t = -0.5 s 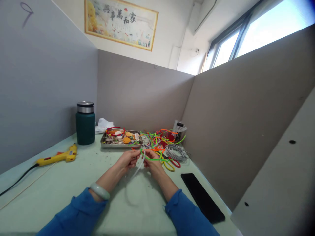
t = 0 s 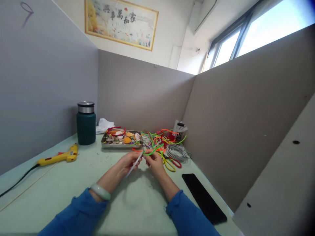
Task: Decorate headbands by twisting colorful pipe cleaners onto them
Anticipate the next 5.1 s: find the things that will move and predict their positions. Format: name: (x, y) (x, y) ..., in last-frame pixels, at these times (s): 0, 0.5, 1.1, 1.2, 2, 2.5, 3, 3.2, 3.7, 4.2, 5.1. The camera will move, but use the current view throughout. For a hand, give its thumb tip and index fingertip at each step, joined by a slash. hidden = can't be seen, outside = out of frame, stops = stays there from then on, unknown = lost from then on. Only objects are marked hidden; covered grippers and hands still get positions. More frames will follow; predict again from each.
thin white headband: (136, 163) (137, 168) (151, 168) (151, 169) (152, 170) (155, 169) (155, 170) (154, 170) (152, 170) stops
green pipe cleaner: (153, 151) (148, 143) (142, 146) (142, 146) (137, 147) (137, 144) (139, 143) (138, 146) (140, 149) stops
left hand: (146, 154)/(142, 158) (145, 157)/(142, 160) (148, 159)/(142, 164) (148, 159)/(142, 164) (145, 157)/(141, 161) stops

